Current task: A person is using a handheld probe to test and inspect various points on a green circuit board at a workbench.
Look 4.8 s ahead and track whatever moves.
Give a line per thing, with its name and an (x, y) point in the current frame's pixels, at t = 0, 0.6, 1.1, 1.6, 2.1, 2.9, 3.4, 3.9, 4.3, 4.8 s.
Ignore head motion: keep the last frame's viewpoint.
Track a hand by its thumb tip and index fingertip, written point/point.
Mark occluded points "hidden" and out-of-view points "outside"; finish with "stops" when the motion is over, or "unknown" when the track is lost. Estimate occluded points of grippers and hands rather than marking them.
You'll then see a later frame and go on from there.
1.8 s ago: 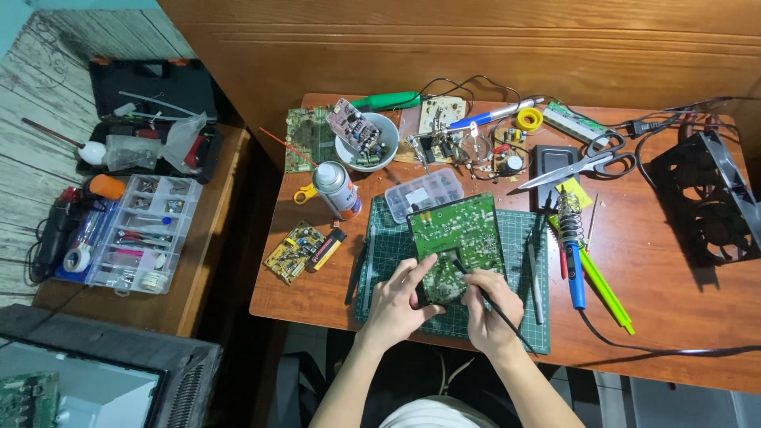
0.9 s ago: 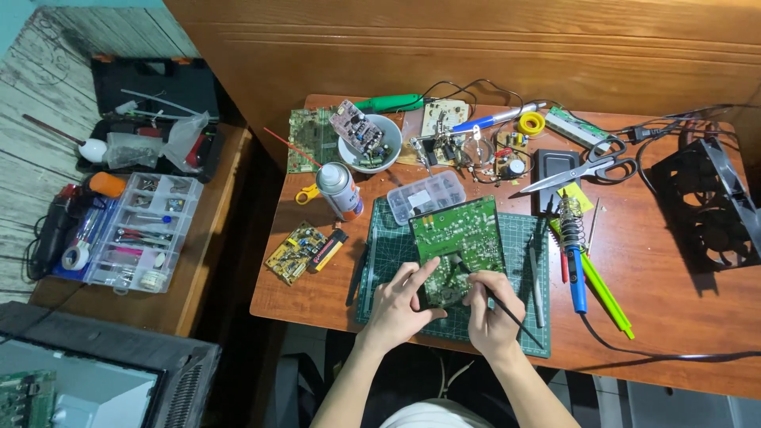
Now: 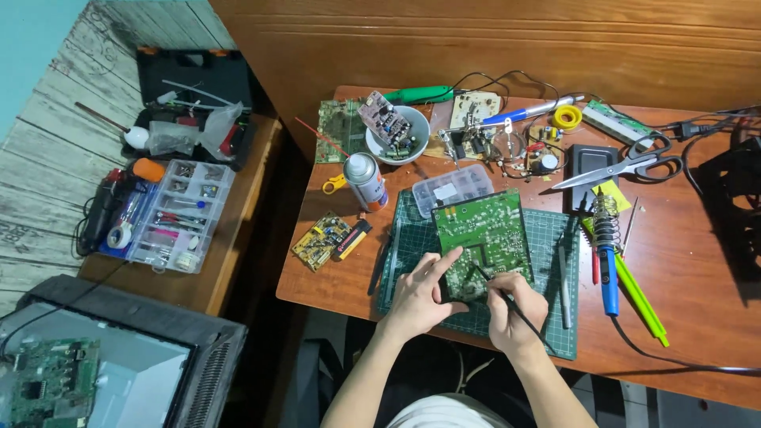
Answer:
thin black brush-like probe tool: (514, 308) (522, 301) (509, 298) (517, 306) (506, 305) (510, 302) (519, 312) (523, 315) (526, 321) (519, 318)
right hand: (497, 287)/(490, 287) (501, 275)/(490, 275) (491, 278)/(483, 276) (498, 283)/(488, 281) (486, 286)/(480, 284) (491, 286)/(485, 281) (500, 293)/(492, 294) (505, 294)/(498, 300) (508, 298)/(498, 302) (501, 299)/(490, 296)

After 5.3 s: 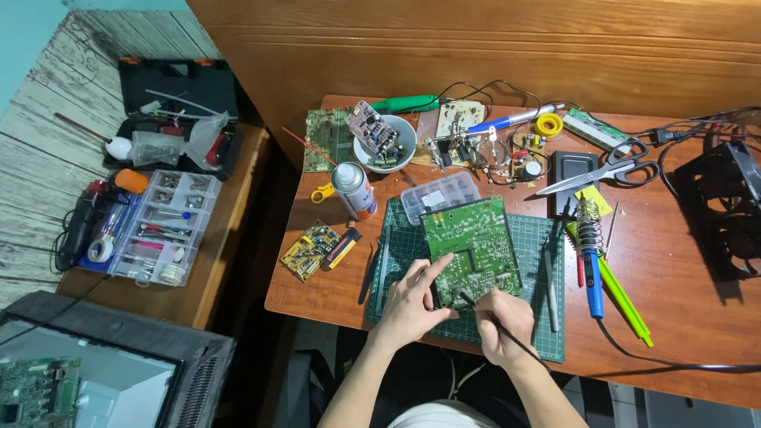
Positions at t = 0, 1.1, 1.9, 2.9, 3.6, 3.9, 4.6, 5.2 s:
thin black brush-like probe tool: (505, 331) (506, 330) (514, 328) (507, 336) (511, 330) (503, 301) (533, 309) (493, 330)
right hand: (486, 310)/(476, 316) (486, 310)/(475, 311) (499, 304)/(487, 303) (490, 315)/(481, 317) (494, 305)/(488, 300) (498, 297)/(491, 279) (507, 301)/(509, 294) (465, 309)/(480, 318)

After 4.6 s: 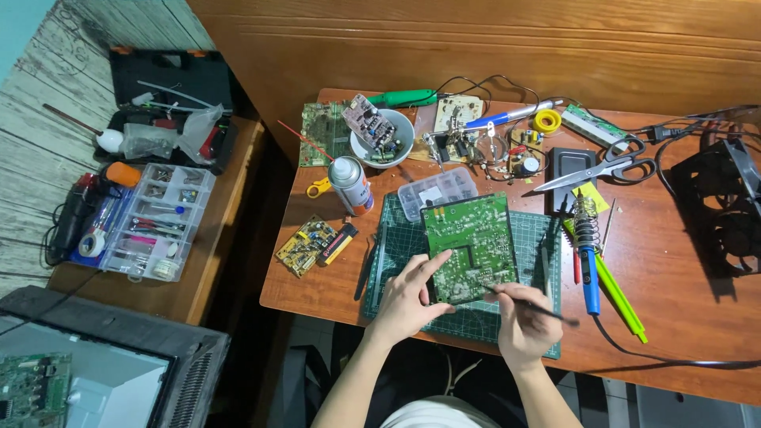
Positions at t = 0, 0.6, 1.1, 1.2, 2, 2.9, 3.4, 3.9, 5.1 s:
thin black brush-like probe tool: (530, 306) (489, 326) (479, 329) (478, 329) (476, 331) (474, 329) (477, 324) (476, 325) (480, 332)
right hand: (504, 297)/(506, 290) (462, 305)/(476, 314) (462, 306)/(470, 316) (462, 307)/(469, 316) (459, 309)/(469, 315) (455, 307)/(467, 316) (455, 304)/(462, 305) (456, 307)/(464, 310) (459, 314)/(461, 318)

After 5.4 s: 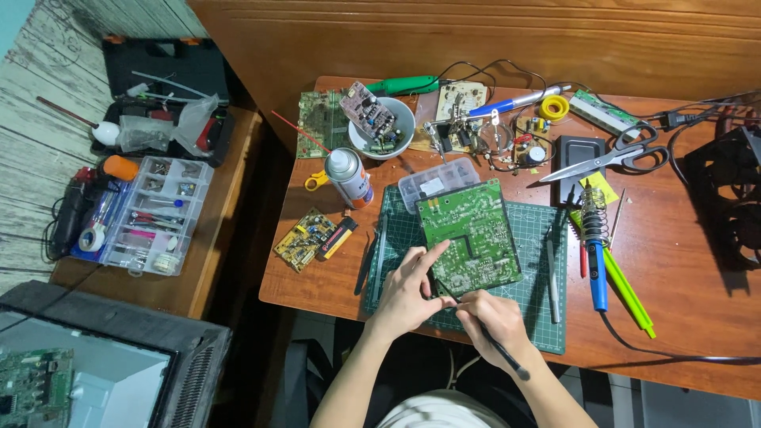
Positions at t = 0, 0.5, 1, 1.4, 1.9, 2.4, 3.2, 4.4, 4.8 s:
thin black brush-like probe tool: (482, 328) (481, 333) (510, 334) (504, 283) (529, 290) (528, 275) (523, 295) (544, 317) (524, 313)
left hand: (450, 300)/(446, 242) (446, 299)/(448, 243) (453, 301)/(447, 243) (448, 298)/(447, 241) (454, 308)/(435, 243) (472, 289)/(467, 283) (437, 267)/(450, 260) (456, 292)/(448, 241) (453, 288)/(444, 238)
right hand: (461, 310)/(463, 316) (458, 314)/(462, 319) (491, 302)/(483, 308) (515, 289)/(497, 272) (519, 292)/(570, 280) (509, 278)/(539, 254) (491, 289)/(484, 282) (512, 297)/(506, 295) (495, 292)/(493, 288)

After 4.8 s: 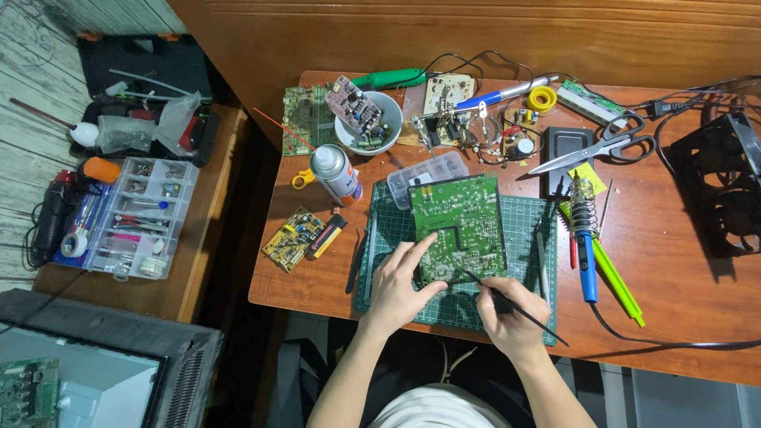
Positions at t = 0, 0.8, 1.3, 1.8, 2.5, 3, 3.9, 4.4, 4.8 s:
thin black brush-like probe tool: (515, 307) (519, 310) (511, 306) (512, 304) (520, 303) (527, 311) (526, 304) (534, 311) (535, 309)
right hand: (485, 287)/(483, 282) (493, 292)/(487, 294) (487, 286)/(480, 283) (489, 288)/(482, 293) (494, 283)/(489, 288) (501, 288)/(494, 289) (506, 290)/(500, 294) stops

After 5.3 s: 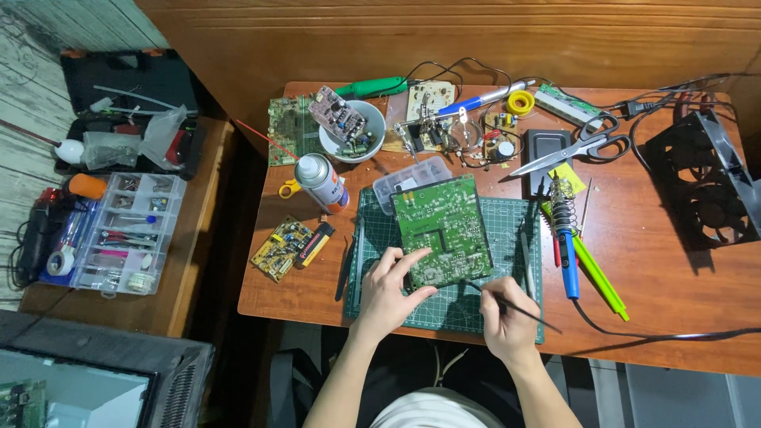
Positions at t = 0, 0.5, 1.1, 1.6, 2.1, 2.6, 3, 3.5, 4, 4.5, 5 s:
thin black brush-like probe tool: (512, 306) (498, 301) (491, 295) (496, 292) (484, 301) (481, 297) (484, 301) (496, 305) (476, 313) (480, 306) (479, 307)
left hand: (436, 289)/(427, 249) (434, 289)/(427, 249) (434, 289)/(424, 249) (433, 288)/(415, 236) stops
right hand: (489, 290)/(482, 297) (473, 279)/(464, 278) (474, 276)/(463, 276) (476, 275)/(472, 269) (464, 279)/(457, 273) (469, 281)/(459, 274) (472, 284)/(461, 280) (483, 282)/(474, 278) (461, 295)/(448, 292) (468, 288)/(455, 280) (466, 288)/(456, 280)

